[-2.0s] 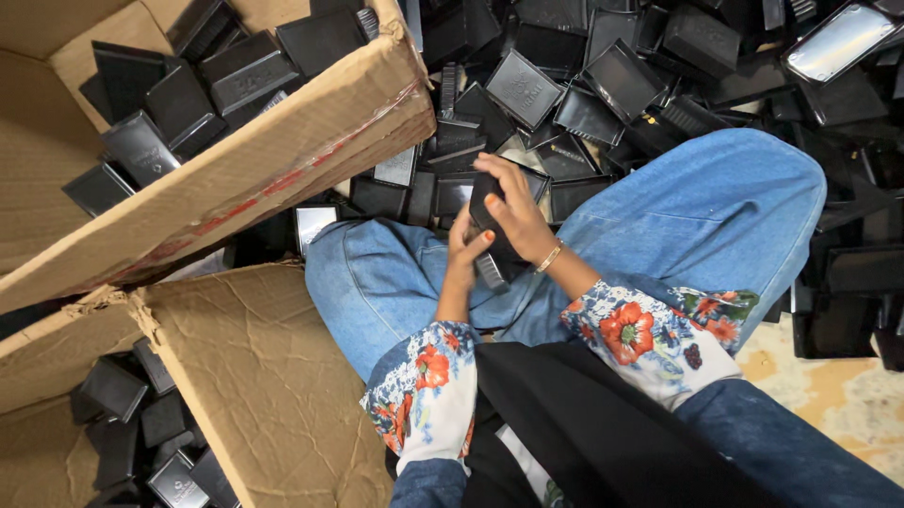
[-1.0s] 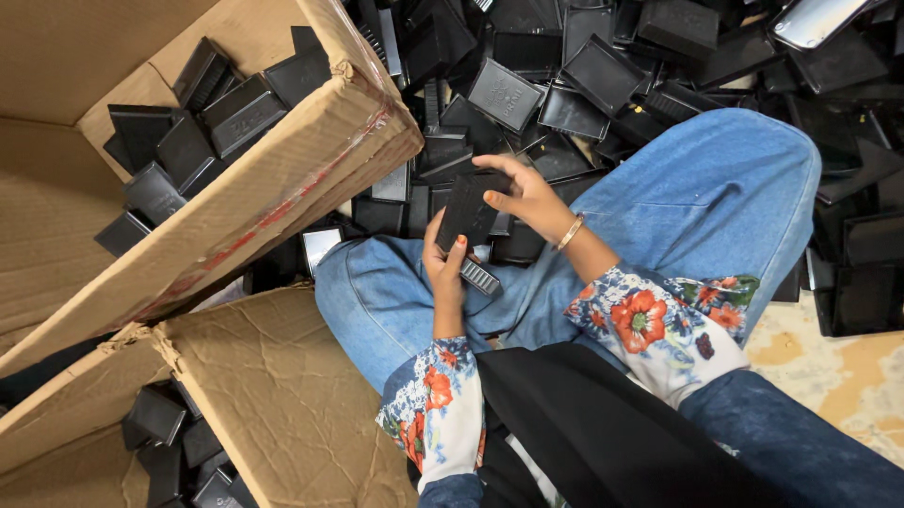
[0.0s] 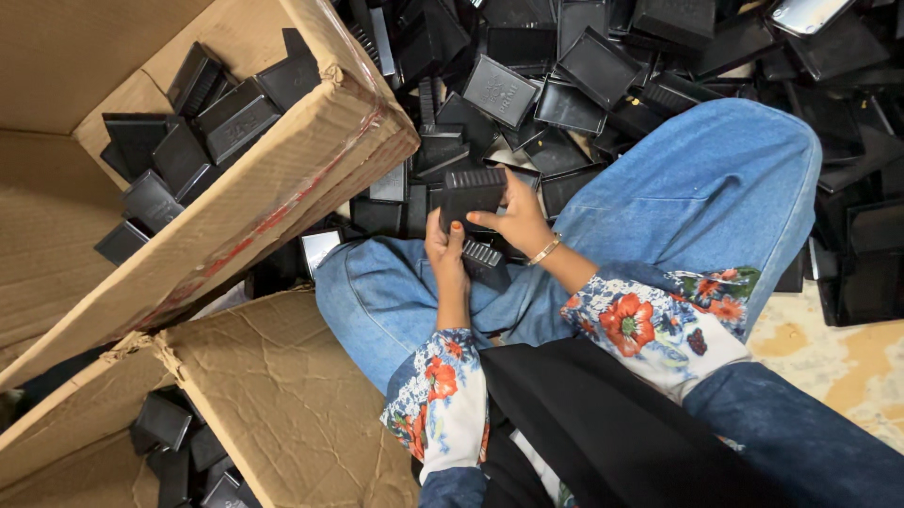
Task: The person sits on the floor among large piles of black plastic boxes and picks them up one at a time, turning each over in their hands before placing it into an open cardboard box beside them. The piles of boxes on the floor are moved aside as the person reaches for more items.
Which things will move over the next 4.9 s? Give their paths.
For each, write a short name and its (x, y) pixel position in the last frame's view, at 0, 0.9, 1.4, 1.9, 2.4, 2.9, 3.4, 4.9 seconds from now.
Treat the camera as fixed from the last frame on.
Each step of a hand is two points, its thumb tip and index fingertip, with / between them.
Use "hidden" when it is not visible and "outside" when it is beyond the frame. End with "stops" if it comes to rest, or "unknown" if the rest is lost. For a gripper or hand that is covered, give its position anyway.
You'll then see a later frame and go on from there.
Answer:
black plastic box with ribbed edge: (472, 199) (459, 210) (453, 236) (470, 212) hidden hidden hidden hidden
black plastic box with ribbed edge: (484, 261) (482, 255) (461, 249) (472, 229) hidden hidden hidden hidden
black plastic box with ribbed edge: hidden hidden hidden hidden hidden hidden (457, 216) (489, 218)
left hand: (457, 221)/(452, 204) (433, 221)/(433, 203) (404, 223)/(406, 197) (419, 214)/(421, 195) (429, 215)/(430, 198) (458, 219)/(452, 188) (455, 226)/(440, 195) (484, 226)/(473, 198)
right hand: (468, 219)/(476, 181) (459, 224)/(468, 194) (459, 271)/(462, 204) (478, 216)/(481, 210) (496, 196)/(495, 171) (521, 177)/(513, 158) (544, 153)/(552, 128) (472, 212)/(466, 176)

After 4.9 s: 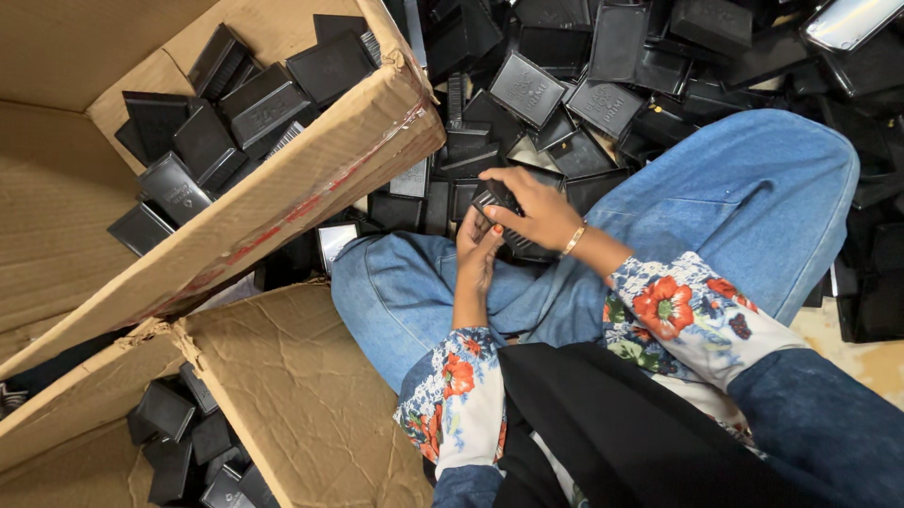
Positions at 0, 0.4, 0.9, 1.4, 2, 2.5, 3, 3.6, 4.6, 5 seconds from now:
black plastic box with ribbed edge: (506, 219) (523, 237) (532, 246) (542, 233) (475, 231) (485, 247) (479, 271) (502, 270) stops
black plastic box with ribbed edge: hidden hidden hidden hidden hidden hidden hidden (587, 49) (506, 227) (516, 227)
black plastic box half: hidden hidden (481, 199) (481, 199) (485, 198) (521, 192) (500, 211) stops
left hand: (499, 226)/(489, 197) (514, 237)/(515, 215) (531, 248)/(531, 219) (542, 250)/(534, 215) (494, 248)/(425, 216) (471, 238)/(482, 208) (421, 233)/(469, 232) (471, 216)/(481, 196) (483, 224)/(482, 190) (492, 225)/(492, 191)
right hand: (492, 212)/(487, 175) (496, 207)/(489, 200) (507, 203)/(512, 223) (512, 180)/(511, 200) (494, 209)/(499, 191) (510, 223)/(510, 169) (543, 98)/(594, 33) (561, 86)/(601, 12) (499, 209)/(495, 178) (502, 208)/(494, 185)

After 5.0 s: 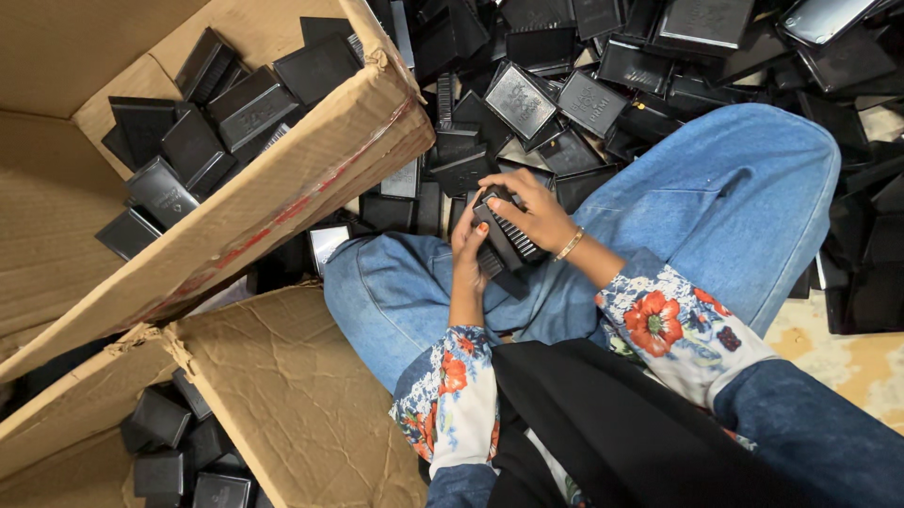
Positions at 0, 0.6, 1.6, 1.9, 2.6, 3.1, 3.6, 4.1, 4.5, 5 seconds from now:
black plastic box with ribbed edge: (500, 268) (505, 269) (509, 285) (512, 278) (509, 274) (509, 281) (506, 273) (503, 263) (476, 263) (467, 252)
black plastic box with ribbed edge: (508, 226) (504, 228) (523, 253) (514, 226) (523, 221) (532, 222) (498, 202) (481, 201) (470, 194) (451, 231)
left hand: (484, 224)/(484, 190) (486, 222)/(481, 193) (509, 244)/(518, 224) (508, 246)/(486, 201) (524, 263)/(491, 196) (492, 243)/(498, 195) (491, 225)/(484, 216) (469, 217)/(462, 205) (398, 232)/(421, 203) (399, 230)/(424, 201)
right hand: (494, 206)/(486, 184) (491, 207)/(484, 183) (500, 204)/(505, 219) (499, 189)/(497, 185) (523, 160)/(506, 186) (557, 147)/(534, 186) (536, 156)/(517, 172) (488, 204)/(498, 168) (480, 214)/(491, 182) (473, 263)/(455, 214)

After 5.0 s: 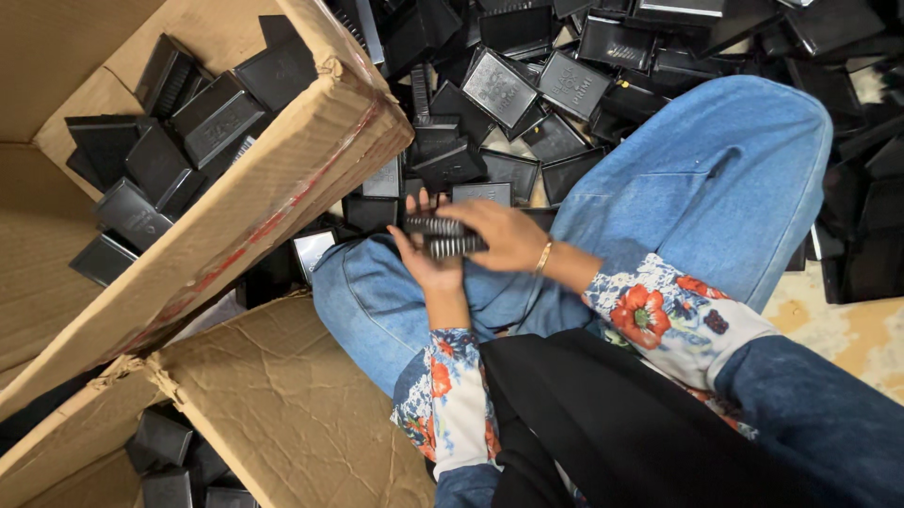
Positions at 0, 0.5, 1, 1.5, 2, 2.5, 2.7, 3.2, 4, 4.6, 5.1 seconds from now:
black plastic box with ribbed edge: (458, 246) (305, 409) hidden hidden hidden hidden hidden hidden hidden hidden hidden
black plastic box with ribbed edge: (439, 226) (284, 381) hidden hidden hidden hidden hidden hidden hidden hidden hidden
black plastic box shell: (448, 167) (448, 167) (448, 167) (456, 190) (461, 192) (485, 123) (473, 184) hidden hidden hidden hidden
black plastic box with ribbed edge: hidden hidden hidden hidden hidden hidden hidden (475, 82) (456, 105) (473, 191) (465, 203)
left hand: (387, 228)/(410, 196) (400, 221)/(414, 194) (411, 215)/(423, 191) (468, 203)/(461, 196) (450, 204)/(481, 195) (407, 212)/(434, 182) (403, 223)/(425, 188) (414, 217)/(435, 192) (426, 207)/(438, 191) (456, 218)/(466, 185) (455, 213)/(462, 189)
right hand: (465, 257)/(442, 208) (381, 416)/(340, 335) (473, 170)/(486, 132) (476, 206)/(473, 155) (487, 192)/(470, 180) (494, 107)/(480, 116) (493, 173)/(485, 153) (455, 107)/(490, 45) (445, 137)/(460, 62) (463, 222)/(469, 144) (460, 213)/(464, 173)

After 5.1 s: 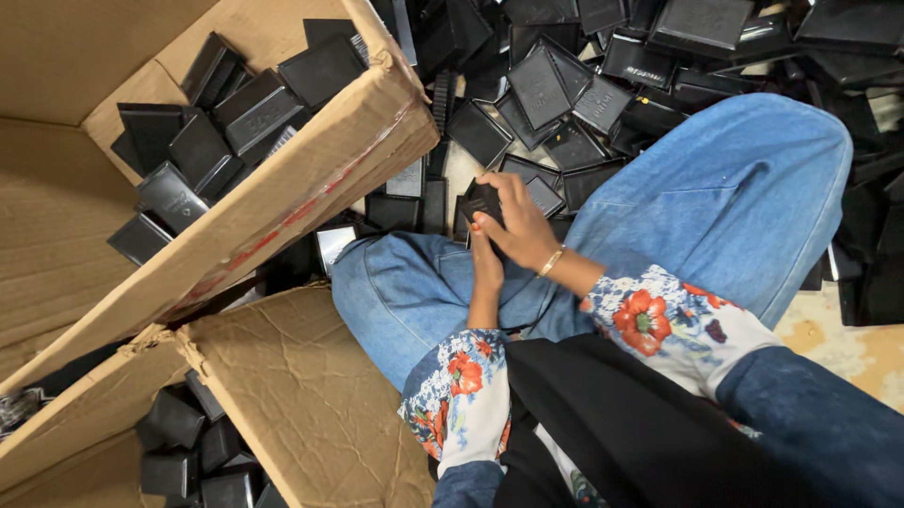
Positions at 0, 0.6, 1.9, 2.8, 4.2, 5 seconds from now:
black plastic box with ribbed edge: (483, 209) (519, 235) (511, 225) hidden hidden hidden
glossy black plastic box tray: hidden hidden hidden (500, 217) (569, 114) (492, 203)
left hand: (472, 219)/(480, 196) (507, 225)/(507, 201) (520, 240)/(503, 210) (286, 447)/(267, 424) (483, 224)/(469, 206) (450, 212)/(453, 196)
right hand: (479, 218)/(485, 179) (503, 196)/(503, 203) (503, 172)/(496, 186) (573, 119)/(565, 119) (606, 102)/(554, 107) (495, 235)/(489, 171)

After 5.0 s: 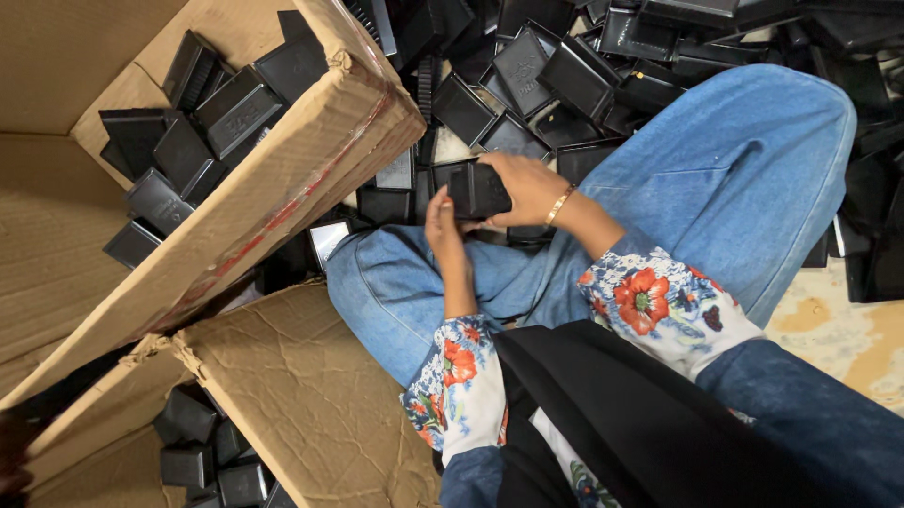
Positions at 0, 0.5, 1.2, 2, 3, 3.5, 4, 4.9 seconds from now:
glossy black plastic box tray: (486, 189) (478, 190) (474, 208) (496, 208) (486, 256) (516, 267) (523, 258) (500, 254)
black plastic box lid: (458, 192) (463, 201) (469, 213) (492, 212) (486, 256) (517, 268) (525, 258) (500, 253)
small black plastic box: hidden hidden hidden hidden hidden hidden (536, 11) (482, 202)
left hand: (446, 199)/(448, 183) (464, 215)/(460, 190) (465, 210)/(468, 193) (516, 231)/(492, 190) (456, 229)/(469, 228) (496, 228)/(508, 233) (513, 206)/(525, 210) (480, 203)/(470, 173)
right hand: (491, 221)/(482, 156) (482, 222)/(476, 167) (464, 221)/(454, 171) (484, 167)/(480, 176) (623, 91)/(622, 100) unknown

